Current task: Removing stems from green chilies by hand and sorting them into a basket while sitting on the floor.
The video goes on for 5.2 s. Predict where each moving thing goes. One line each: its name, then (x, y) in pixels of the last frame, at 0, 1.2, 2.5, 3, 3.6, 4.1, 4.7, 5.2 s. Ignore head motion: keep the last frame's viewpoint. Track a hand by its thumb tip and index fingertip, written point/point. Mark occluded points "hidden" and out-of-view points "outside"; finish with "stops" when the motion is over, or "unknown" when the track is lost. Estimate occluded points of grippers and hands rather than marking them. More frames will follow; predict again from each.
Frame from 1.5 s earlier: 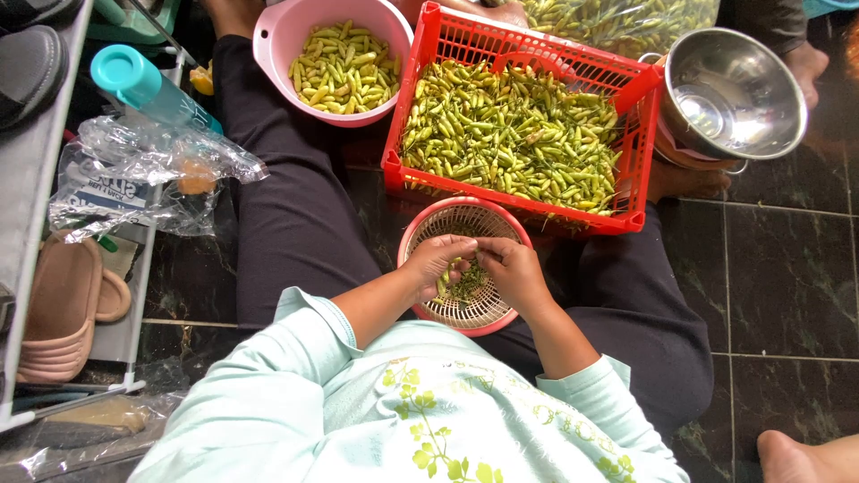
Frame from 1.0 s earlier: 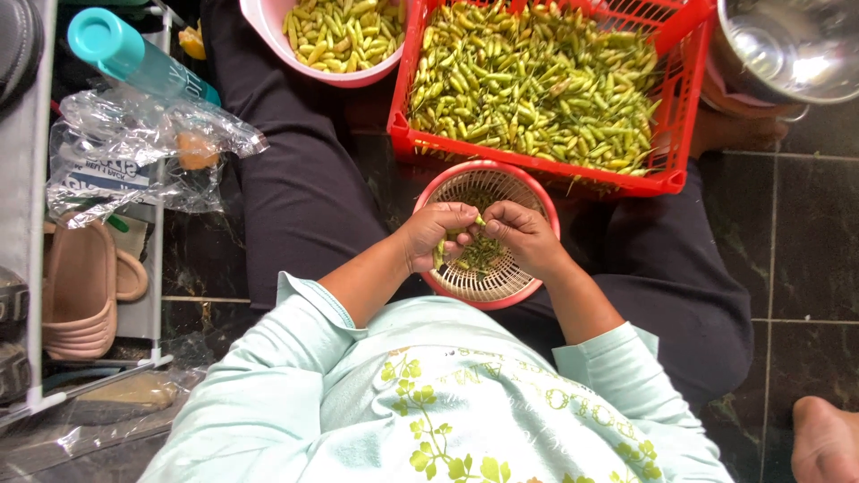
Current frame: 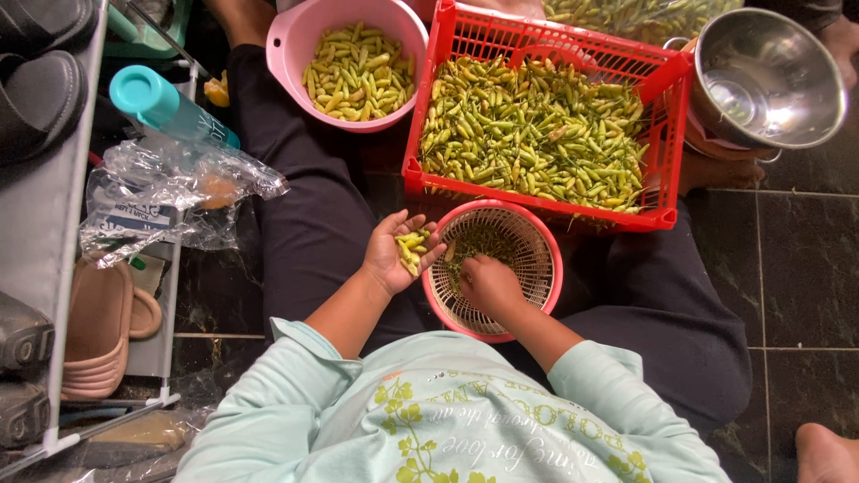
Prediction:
handful of green chilies: hidden hidden hidden (500, 145) (474, 228) (454, 271) (457, 269) (457, 253)
left hand: (404, 210)/(419, 218) (344, 34)/(358, 31) (522, 92)/(522, 88) (505, 117)/(504, 114) (492, 236)/(490, 228) (463, 287)/(463, 277) (467, 280)/(472, 270) (436, 225)/(469, 233)
right hand: (465, 279)/(467, 276) (511, 226)/(505, 222) (548, 209)/(540, 205) (551, 202)/(551, 192) (497, 242)/(500, 232) (468, 279)/(470, 264) (492, 251)/(490, 255) (472, 261)/(476, 250)

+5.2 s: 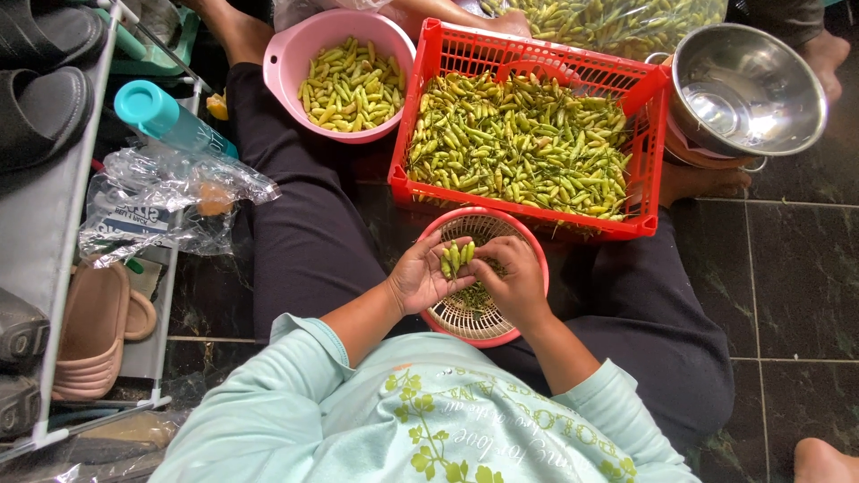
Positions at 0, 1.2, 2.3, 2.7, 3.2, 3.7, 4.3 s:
handful of green chilies: (456, 258) (461, 253) (448, 258) (465, 260) (417, 208) hidden hidden
left hand: (436, 231)/(468, 238) (466, 256)/(466, 243) (442, 234)/(446, 236) (467, 254)/(466, 249) (414, 184)/(418, 181) (493, 108)/(480, 88) (508, 150)/(513, 135)
right hand: (469, 264)/(474, 253) (478, 265)/(474, 250) (461, 278)/(467, 277) (477, 272)/(477, 267) (488, 260)/(480, 255) (479, 267)/(480, 260) (483, 265)/(484, 257)

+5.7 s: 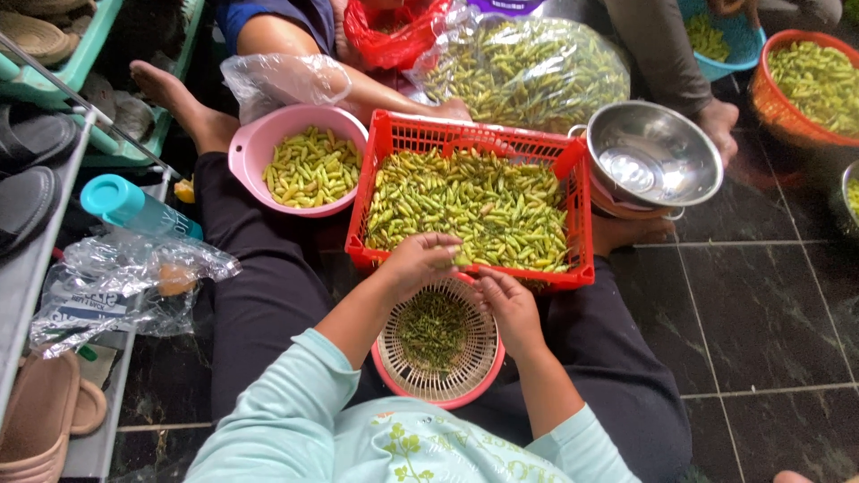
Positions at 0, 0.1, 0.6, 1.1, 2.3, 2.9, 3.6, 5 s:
handful of green chilies: (455, 258) (456, 292) (433, 317) (426, 333) (428, 323) (434, 324) (428, 326) (425, 330)
left hand: (454, 251)/(459, 242) (454, 285)/(459, 276) (428, 311)/(430, 304) (429, 316)/(432, 317) (425, 297)/(426, 298) (435, 312)/(432, 303) (440, 325)/(433, 315) (438, 311)/(441, 311)
right hand: (485, 279)/(479, 270) (476, 286)/(470, 278) (453, 312)/(452, 305) (450, 322)/(448, 314) (435, 326)/(440, 321) (444, 312)/(448, 308) (452, 307)/(458, 300) (448, 297)/(451, 298)

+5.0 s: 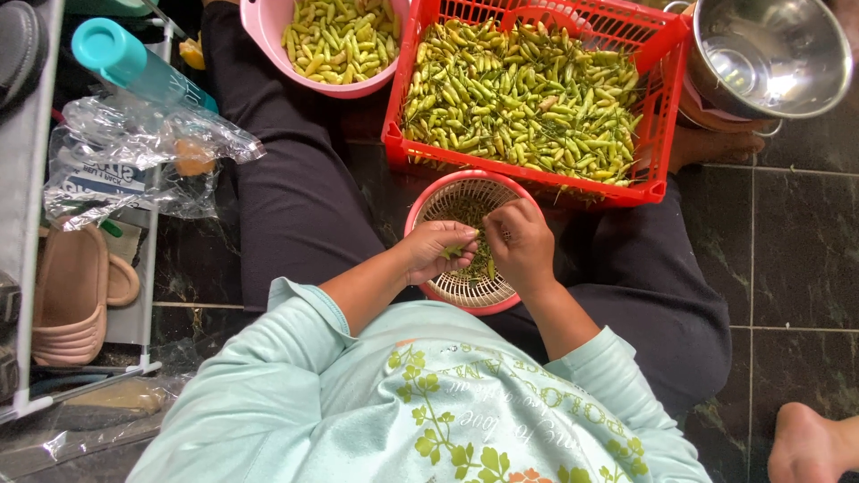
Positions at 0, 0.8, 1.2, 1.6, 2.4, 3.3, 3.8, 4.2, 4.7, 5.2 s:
handful of green chilies: hidden hidden hidden hidden hidden (492, 104) (485, 207) (466, 211) (470, 209) hidden
left hand: (470, 232)/(472, 233) (426, 190)/(466, 207) (433, 207)/(480, 241) (466, 233)/(464, 236) (412, 12)/outside (496, 107)/(498, 93) (488, 211)/(491, 195) (466, 204)/(467, 193) (471, 203)/(471, 194) (498, 131)/(484, 114)
right hand: (485, 219)/(488, 220) (474, 249)/(476, 230) (453, 263)/(452, 262) (475, 235)/(474, 236) (493, 233)/(493, 224) (497, 220)/(498, 211) (483, 230)/(481, 232) (474, 243)/(480, 236) (471, 246)/(471, 249) (471, 262)/(472, 254)

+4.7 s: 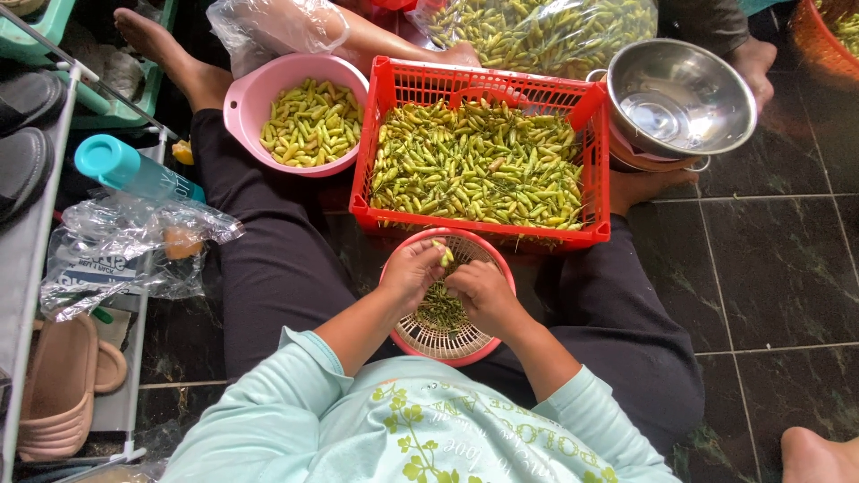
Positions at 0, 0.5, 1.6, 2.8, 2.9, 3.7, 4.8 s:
handful of green chilies: (444, 255) hidden (471, 254) (437, 253) (440, 254) hidden (444, 252)
left hand: (444, 249)/(444, 241) (463, 183)/(449, 170) (465, 263)/(469, 252) (445, 254)/(444, 259) (450, 256)/(448, 259) (422, 175)/(418, 175) (465, 264)/(461, 258)
right hand: (448, 289)/(448, 292) (451, 305)/(451, 296) (471, 262)/(469, 256) (455, 276)/(455, 273) (447, 285)/(454, 277) (449, 290)/(451, 278) (463, 269)/(461, 259)

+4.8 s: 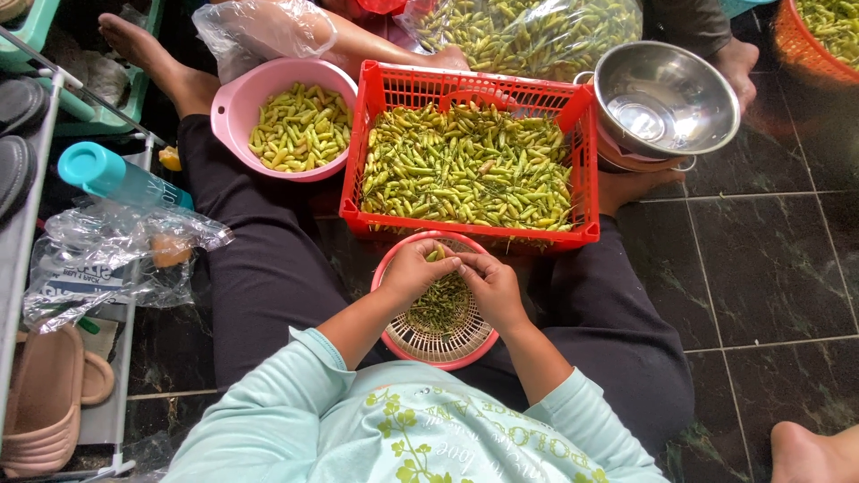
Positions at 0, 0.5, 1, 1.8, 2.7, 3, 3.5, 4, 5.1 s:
handful of green chilies: (436, 252) (399, 204) hidden hidden hidden hidden hidden hidden hidden
handful of green chilies: hidden hidden hidden (464, 245) hidden hidden (441, 232) hidden (431, 239)
left hand: (457, 263)/(453, 257) (420, 209)/(414, 209) (391, 103)/(385, 83) (473, 236)/(470, 228) (436, 197)/(439, 188) (466, 203)/(466, 198) (445, 230)/(446, 231) (450, 215)/(439, 208) (427, 239)/(441, 231)
right hand: (455, 269)/(454, 259) (460, 283)/(453, 282) (455, 285)/(454, 281) (460, 258)/(459, 256) (449, 288)/(447, 277) (458, 261)/(463, 249) (448, 280)/(447, 280) (447, 276)/(449, 268) (463, 264)/(461, 252)

